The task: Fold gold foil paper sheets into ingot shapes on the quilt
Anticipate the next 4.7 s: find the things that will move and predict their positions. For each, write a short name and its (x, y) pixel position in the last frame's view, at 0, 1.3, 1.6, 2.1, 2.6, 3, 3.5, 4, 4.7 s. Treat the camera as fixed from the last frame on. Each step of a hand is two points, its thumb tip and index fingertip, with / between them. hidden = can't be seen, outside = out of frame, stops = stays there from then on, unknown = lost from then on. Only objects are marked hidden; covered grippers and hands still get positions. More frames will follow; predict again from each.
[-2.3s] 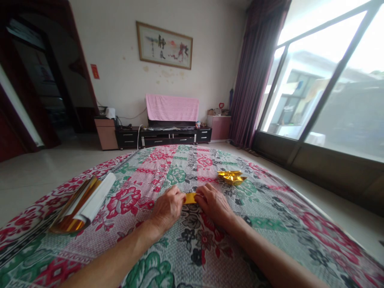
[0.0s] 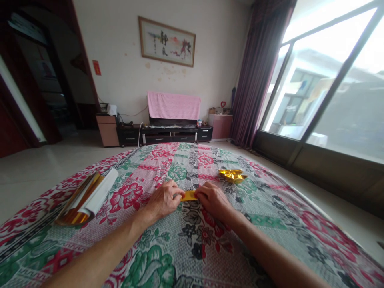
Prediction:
left hand: (179, 195)/(185, 196) (178, 195)/(185, 196) (178, 195)/(184, 196) (178, 195)/(185, 196) (178, 195)/(184, 196) (186, 196)/(184, 197) (180, 196)/(184, 195) (175, 197)/(184, 195) (176, 199)/(184, 195)
right hand: (198, 194)/(196, 198) (205, 194)/(196, 195) (194, 195)/(197, 196) (195, 193)/(197, 195) (194, 195)/(197, 196) (193, 196)/(197, 195) (193, 196)/(197, 196) (198, 195)/(196, 195) (210, 197)/(198, 195)

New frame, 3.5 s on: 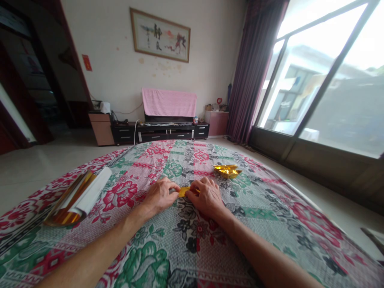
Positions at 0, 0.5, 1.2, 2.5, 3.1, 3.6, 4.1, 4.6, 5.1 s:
folded gold foil sheet: (184, 191) (184, 192) (186, 191) (185, 187) (183, 185) (184, 183) (184, 183) (184, 185) (183, 186)
left hand: (176, 192)/(179, 191) (170, 194)/(180, 191) (171, 195)/(180, 191) (174, 186)/(178, 188) (174, 185)/(177, 186) (176, 183)/(178, 182) (173, 187)/(178, 183) stops
right hand: (189, 192)/(192, 191) (193, 190)/(192, 191) (205, 192)/(194, 190) (198, 190)/(192, 186) (197, 182)/(192, 181) (197, 179)/(193, 180) (196, 182)/(191, 180) (194, 185)/(189, 182) (193, 188)/(186, 182)

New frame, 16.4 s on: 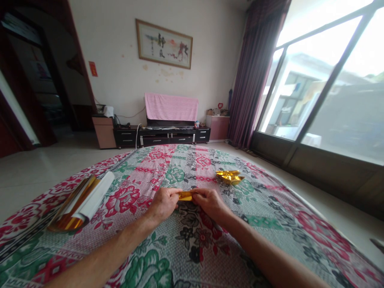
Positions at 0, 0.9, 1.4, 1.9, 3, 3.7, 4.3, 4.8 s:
folded gold foil sheet: (185, 196) (185, 197) (185, 196) (184, 196) (187, 192) (186, 187) (187, 186) (186, 196)
left hand: (178, 195)/(182, 190) (177, 195)/(183, 190) (177, 195)/(183, 191) (176, 194)/(182, 190) (182, 189)/(182, 185) (186, 191)/(188, 190) (183, 194)/(187, 190) (178, 196)/(182, 190)

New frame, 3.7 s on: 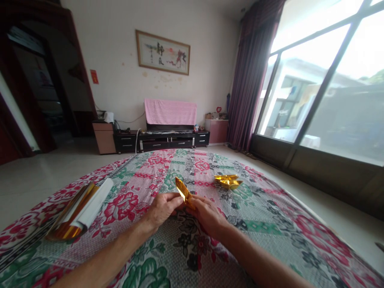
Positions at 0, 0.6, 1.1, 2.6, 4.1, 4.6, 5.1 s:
folded gold foil sheet: (184, 193) (185, 192) (184, 202) stops
left hand: (184, 197)/(186, 196) (181, 200)/(185, 195) (176, 202)/(181, 196) (180, 202)/(184, 197) (179, 202)/(184, 198) (178, 201)/(183, 198) (181, 203)/(184, 200)
right hand: (189, 201)/(184, 204) (188, 202)/(182, 196) (192, 199)/(187, 196) (194, 200)/(186, 197) (191, 202)/(183, 199) stops

